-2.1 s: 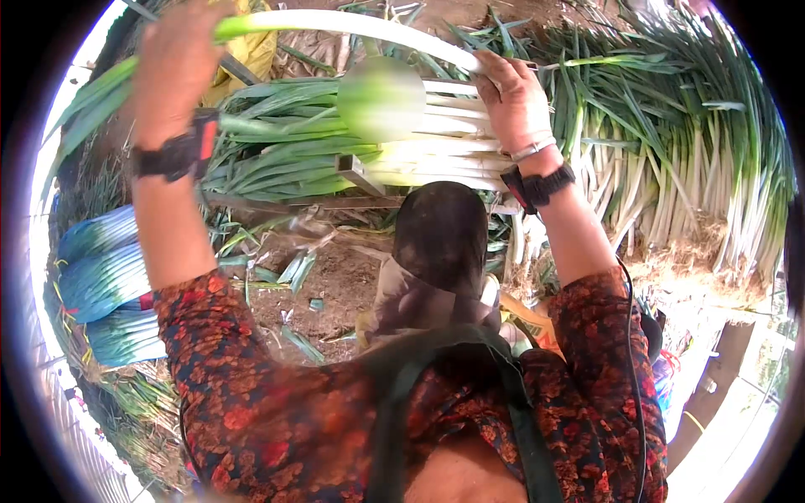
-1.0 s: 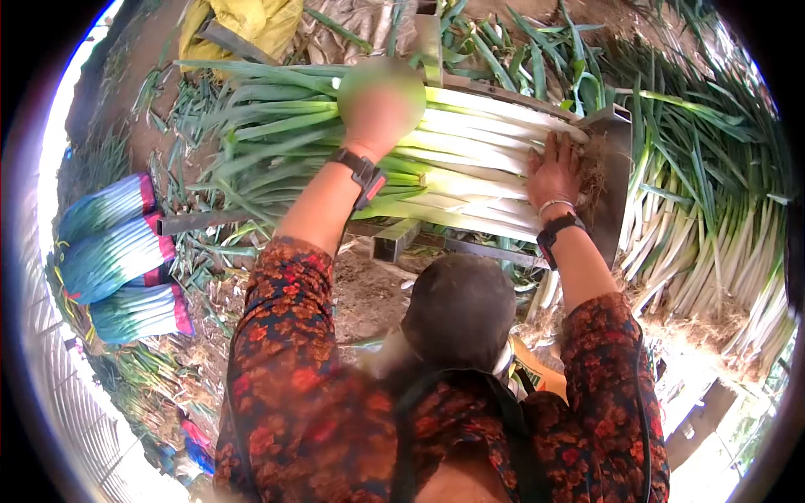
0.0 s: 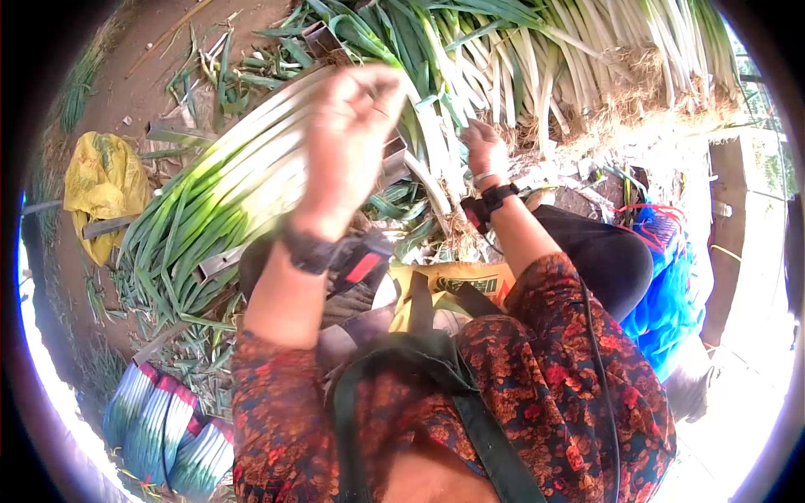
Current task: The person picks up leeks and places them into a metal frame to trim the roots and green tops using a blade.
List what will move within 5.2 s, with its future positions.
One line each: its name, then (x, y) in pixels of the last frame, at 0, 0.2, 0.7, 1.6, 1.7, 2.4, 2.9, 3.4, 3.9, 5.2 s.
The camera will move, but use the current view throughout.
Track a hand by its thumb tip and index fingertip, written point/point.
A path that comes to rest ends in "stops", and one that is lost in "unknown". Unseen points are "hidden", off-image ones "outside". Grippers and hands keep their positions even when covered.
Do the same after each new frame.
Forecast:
pair of leeks: hidden (473, 76) (453, 54) (281, 192) (192, 242) (202, 179) (221, 158) (225, 170) hidden hidden
pair of leeks: hidden hidden hidden hidden hidden hidden hidden (431, 130) (430, 119) (410, 108)
left hand: (400, 97)/(394, 83) (434, 107)/(433, 101) (445, 100)/(439, 97) (243, 73)/(255, 70) (156, 132)/(170, 126) (214, 187)/(202, 166) (222, 176)/(215, 157) (106, 154)/(78, 138) (399, 70)/(373, 48) (400, 61)/(414, 53)
right hand: (467, 128)/(465, 120) (490, 131)/(489, 132) (466, 119)/(459, 124) (502, 259)/(506, 225) (450, 241)/(438, 208) (298, 107)/(300, 92) (298, 109)/(290, 82) (432, 207)/(432, 206) (450, 187)/(463, 177) (479, 228)/(479, 219)

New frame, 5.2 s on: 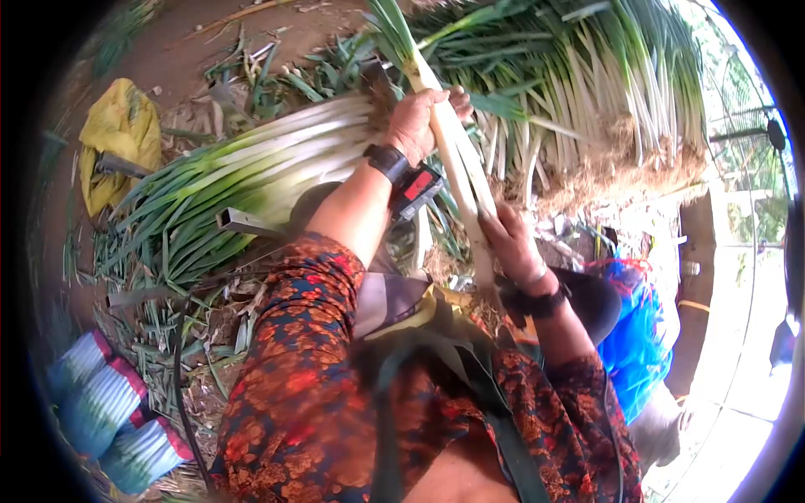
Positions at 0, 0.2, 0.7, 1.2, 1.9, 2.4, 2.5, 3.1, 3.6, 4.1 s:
pair of leeks: (445, 126) (435, 117) (417, 139) (306, 108) (252, 202) (242, 198) (245, 201) hidden hidden hidden
small bunch of leeks: hidden hidden hidden hidden hidden hidden hidden (419, 200) (411, 161) (457, 132)
left hand: (444, 93)/(453, 92) (436, 92)/(440, 90) (419, 98)/(419, 101) (251, 60)/(258, 55) (230, 204)/(227, 203) (205, 194)/(219, 207) (208, 201)/(219, 217) (371, 90)/(373, 87) (391, 77)/(389, 78) (437, 115)/(435, 125)
right hand: (482, 217)/(480, 216) (496, 250)/(485, 251) (452, 260)/(462, 234) (432, 208)/(433, 168) (361, 148)/(360, 142) (358, 151)/(355, 133) (356, 159)/(348, 140) (431, 240)/(435, 238) (418, 225)/(424, 226) (472, 190)/(469, 181)

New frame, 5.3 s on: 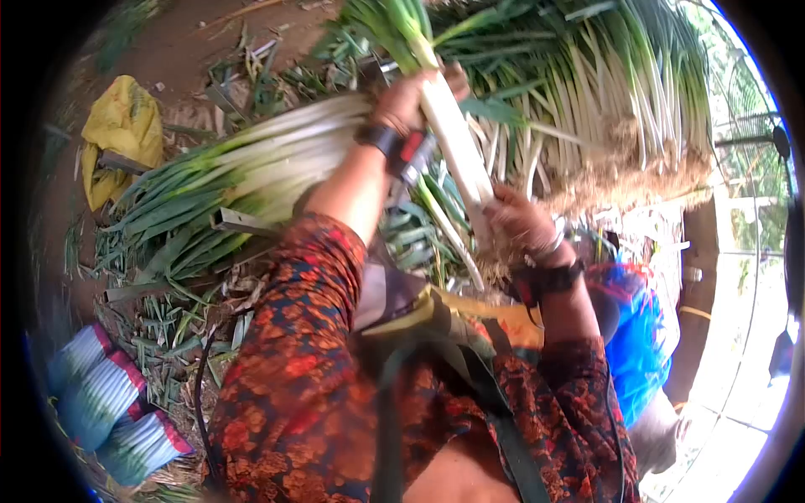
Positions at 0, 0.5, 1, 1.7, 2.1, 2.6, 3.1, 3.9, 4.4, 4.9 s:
small bunch of leeks: (438, 101) (464, 139) (207, 117) (258, 165) (263, 157) hidden hidden hidden hidden hidden
single leek with roots: (438, 214) (438, 214) (438, 214) hidden hidden (432, 192) (439, 166) (285, 97) (253, 169) (268, 157)
left hand: (437, 72)/(443, 70) (471, 107)/(468, 109) (174, 134)/(186, 125) (245, 181)/(241, 163) (245, 171)/(242, 155) (265, 41)/(275, 24) (419, 99)/(419, 98) (265, 70)/(273, 68) (229, 189)/(215, 194) (230, 186)/(215, 185)
right hand: (488, 205)/(482, 199) (447, 245)/(451, 223) (310, 142)/(306, 105) (344, 131)/(347, 107) (337, 138)/(335, 116) (452, 242)/(454, 243) (450, 221)/(452, 227) (380, 176)/(386, 157) (339, 144)/(338, 141) (336, 140)/(335, 131)

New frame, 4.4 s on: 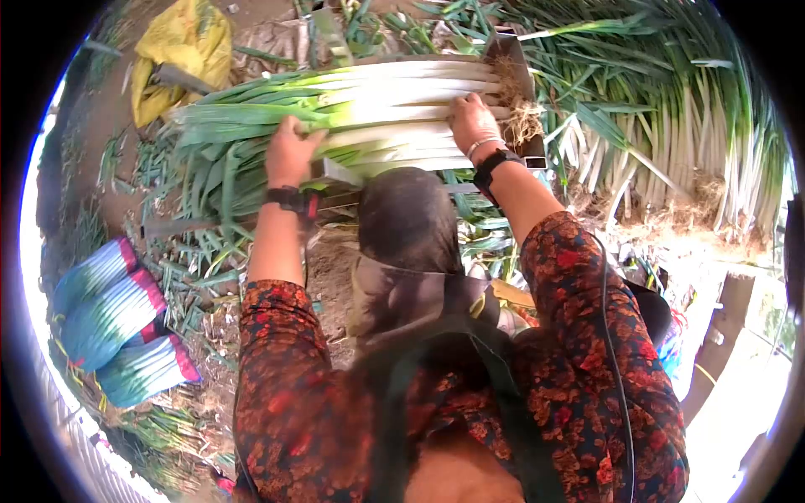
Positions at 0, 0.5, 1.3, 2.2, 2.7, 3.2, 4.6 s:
single leek with roots: (358, 116) (400, 104) hidden hidden hidden hidden hidden
thin leek: (636, 156) (636, 156) (638, 154) (528, 175) hidden hidden hidden
pair of leeks: hidden hidden hidden (626, 133) (639, 141) (598, 132) (356, 162)
left hand: (321, 131)/(300, 133) (318, 126)/(299, 121) (613, 186)/(611, 185) (600, 159)/(597, 157) (610, 151)/(598, 167) (579, 70)/(610, 106) (313, 149)/(316, 146)
right hand: (457, 113)/(454, 108) (456, 108)/(454, 98) (669, 185)/(670, 184) (561, 193)/(559, 190) (623, 213)/(606, 209) (579, 280)/(582, 268) (477, 150)/(482, 142)

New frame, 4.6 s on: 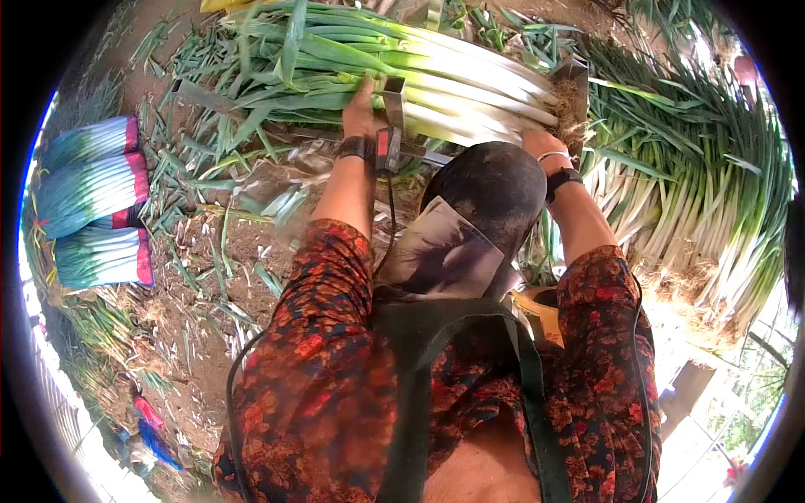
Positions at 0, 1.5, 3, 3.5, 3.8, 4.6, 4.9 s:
pair of leeks: (409, 111) (399, 114) (430, 103) hidden hidden hidden hidden
pair of leeks: hidden hidden hidden (637, 222) (643, 204) (655, 225) (646, 257)
left hand: (378, 81)/(376, 83) (261, 91)/(263, 112) (530, 2)/outside (626, 180)/(626, 177) (619, 183)/(617, 179) (615, 192)/(608, 193) (634, 243)/(620, 256)
right hand: (520, 145)/(525, 141) (506, 155)/(518, 143) (508, 158)/(518, 140) (606, 239)/(611, 243) (614, 216)/(611, 225) (614, 244)/(601, 237) (605, 292)/(587, 286)

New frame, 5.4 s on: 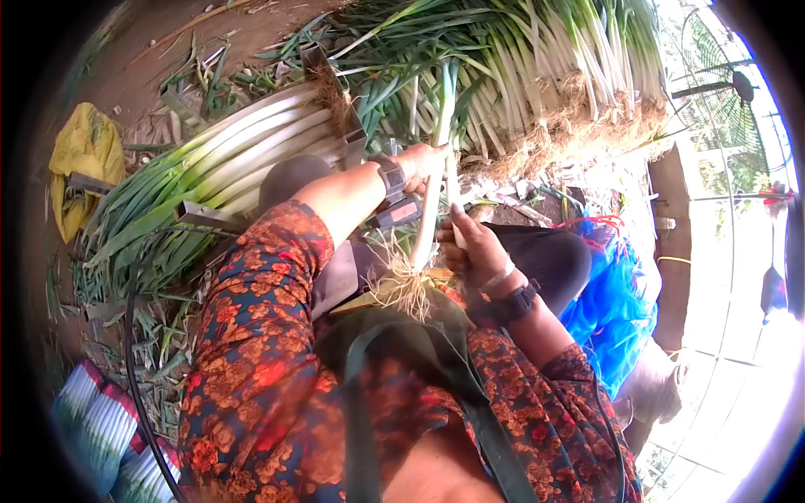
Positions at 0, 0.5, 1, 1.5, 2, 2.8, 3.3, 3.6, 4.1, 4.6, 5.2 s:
thin leek: (350, 202) (350, 202) (350, 202) (350, 202) (350, 202) (350, 202) (350, 202) (350, 202) (363, 155) hidden hidden
pair of leeks: (441, 157) (435, 163) (272, 96) (200, 208) (206, 212) (227, 194) hidden hidden hidden hidden hidden
thick leek: hidden hidden hidden hidden hidden hidden hidden hidden hidden (346, 139) (377, 141)
left hand: (452, 146)/(449, 168) (438, 101)/(452, 132) (226, 35)/(246, 31) (155, 227)/(171, 215) (177, 225)/(189, 221) (154, 194)/(142, 193) (304, 68)/(301, 63) (329, 58)/(326, 56) (330, 53)/(331, 51) (343, 53)/(343, 52) (351, 55)/(353, 55)
right hand: (456, 213)/(445, 228) (488, 282)/(470, 249) (423, 224)/(420, 167) (308, 144)/(300, 134) (312, 157)/(311, 144) (312, 160)/(309, 148) (320, 180)/(308, 164) (362, 234)/(368, 235) (361, 197)/(368, 199) (357, 198)/(359, 195) (403, 185)/(410, 188)

